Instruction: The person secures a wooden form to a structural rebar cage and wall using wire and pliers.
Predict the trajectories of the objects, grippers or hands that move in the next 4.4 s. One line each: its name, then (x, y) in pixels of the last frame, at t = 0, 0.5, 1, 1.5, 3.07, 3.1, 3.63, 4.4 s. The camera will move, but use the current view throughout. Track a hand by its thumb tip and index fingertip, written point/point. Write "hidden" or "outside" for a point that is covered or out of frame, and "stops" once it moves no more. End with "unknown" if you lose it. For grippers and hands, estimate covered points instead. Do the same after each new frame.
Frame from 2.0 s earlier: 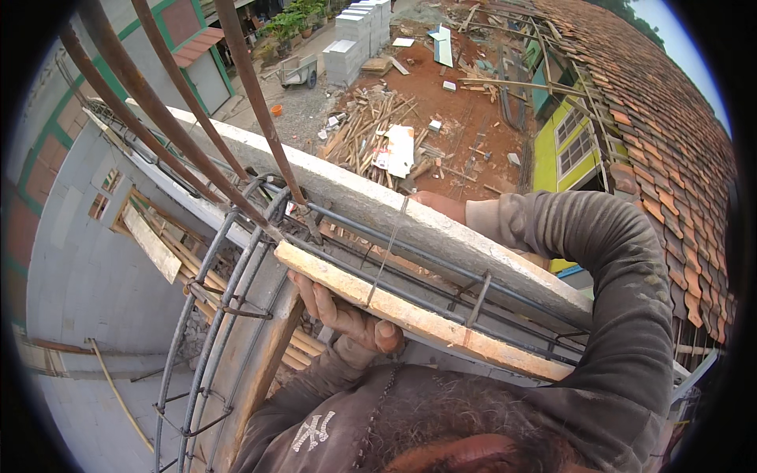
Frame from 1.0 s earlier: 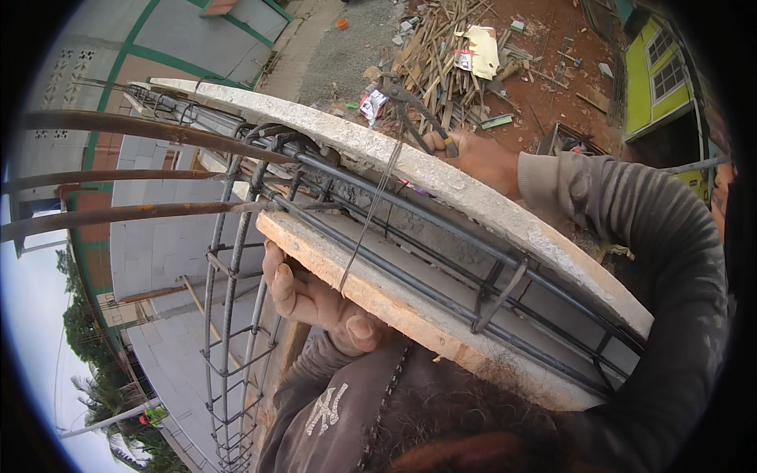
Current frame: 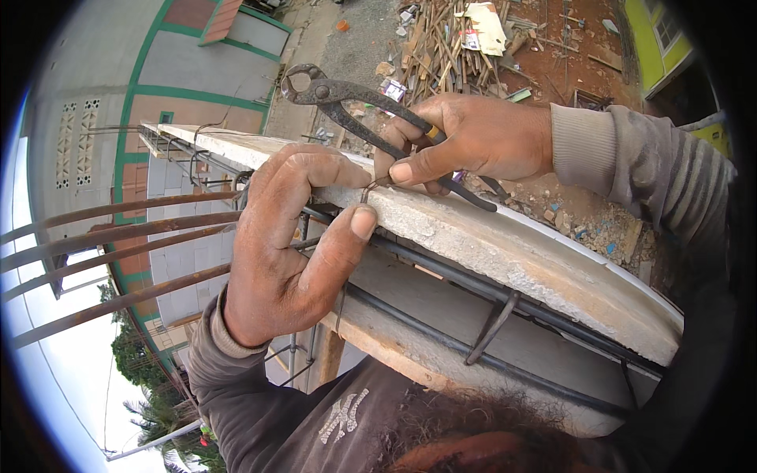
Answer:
metal pincer pliers with blue handles: (373, 122) (361, 120) (454, 136) (455, 123) (429, 139) stops
thin dark tie wire loop: (367, 193) (362, 208) (373, 190) (393, 186) (372, 192) (371, 192) (364, 199) (371, 198)
left hand: (358, 216)/(352, 181) (358, 229)/(353, 186) (373, 247)/(364, 186) (374, 243)/(369, 181) (380, 254)/(361, 197) (380, 254)/(360, 197) (378, 250)/(360, 196) (376, 246)/(362, 194)
right hand: (392, 178)/(389, 176) (381, 190)/(386, 183) (475, 148)/(474, 139) (476, 101)/(428, 98) (441, 127)/(404, 115) (439, 126)/(405, 113) (432, 122)/(428, 113) (437, 141)/(439, 128)

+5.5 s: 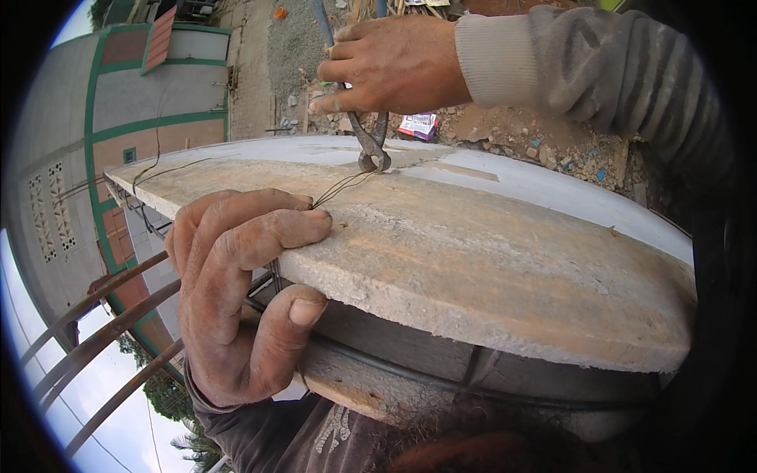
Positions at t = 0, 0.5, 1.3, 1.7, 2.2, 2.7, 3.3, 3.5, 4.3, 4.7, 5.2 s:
metal pincer pliers with blue handles: (367, 116) (384, 116) (407, 123) (410, 105) (396, 107) (385, 106) (377, 108) (387, 107) (399, 108) (395, 110) (394, 114)
left hand: (327, 298)/(302, 223) (327, 294)/(302, 221) (342, 294)/(310, 222) (331, 292)/(307, 222) (329, 293)/(302, 220) stops
right hand: (370, 90)/(319, 97) (387, 103)/(381, 83) (409, 121)/(417, 108) (411, 94)/(393, 87) (414, 90)/(356, 88) (389, 86)/(344, 86) (376, 86)/(366, 76) (393, 91)/(387, 73) (405, 108)/(402, 86) (408, 112)/(409, 77) (398, 131)/(433, 77)

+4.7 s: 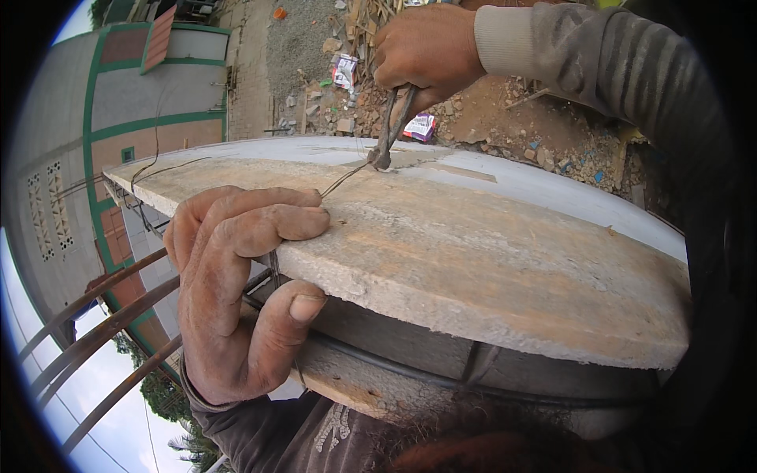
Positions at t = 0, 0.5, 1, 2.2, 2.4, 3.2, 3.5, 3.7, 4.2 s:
metal pincer pliers with blue handles: (397, 109) (396, 114) (385, 134) (449, 126) (437, 86) (394, 108) stops
left hand: (323, 291)/(302, 219) (327, 294)/(302, 219) (332, 294)/(303, 220) (338, 297)/(306, 223) (325, 296)/(299, 220) (330, 291)/(305, 216) (326, 296)/(302, 223) stops
right hand: (410, 111)/(412, 77) (400, 130)/(436, 77) (390, 127)/(419, 73) (410, 132)/(490, 114) (442, 110)/(468, 104) (419, 82)/(361, 93) (418, 80)/(349, 104) (418, 86)/(354, 101) (415, 86)/(351, 102)

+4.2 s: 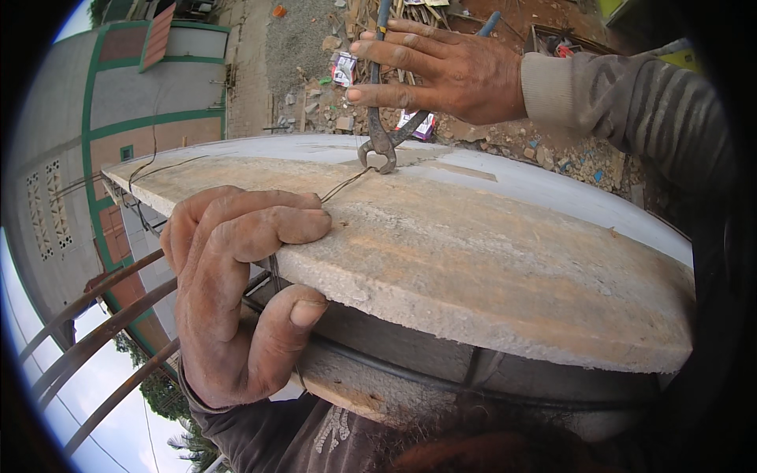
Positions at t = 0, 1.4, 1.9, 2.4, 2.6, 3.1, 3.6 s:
metal pincer pliers with blue handles: (393, 109) (402, 115) (395, 113) (405, 115) (409, 114) (408, 114) (408, 124)
right hand: (416, 83)/(352, 99) (410, 94)/(400, 88) (410, 110)/(411, 80) (427, 126)/(429, 92) (425, 110)/(411, 97) (432, 118)/(416, 108) (424, 135)/(416, 116)

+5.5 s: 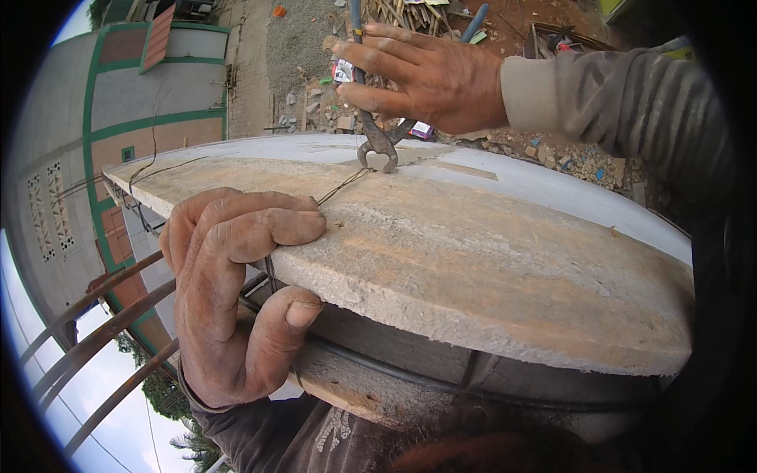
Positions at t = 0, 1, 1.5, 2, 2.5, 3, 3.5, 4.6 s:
metal pincer pliers with blue handles: (386, 109) (392, 115) (387, 121) (389, 122) (393, 121) (387, 119) (384, 132) (435, 78)
right hand: (393, 100)/(348, 89) (388, 105)/(378, 96) (377, 101)/(384, 89) (406, 109)/(410, 98) (411, 122)/(420, 99) (415, 138)/(421, 108) (401, 112)/(402, 99) (411, 120)/(384, 94)

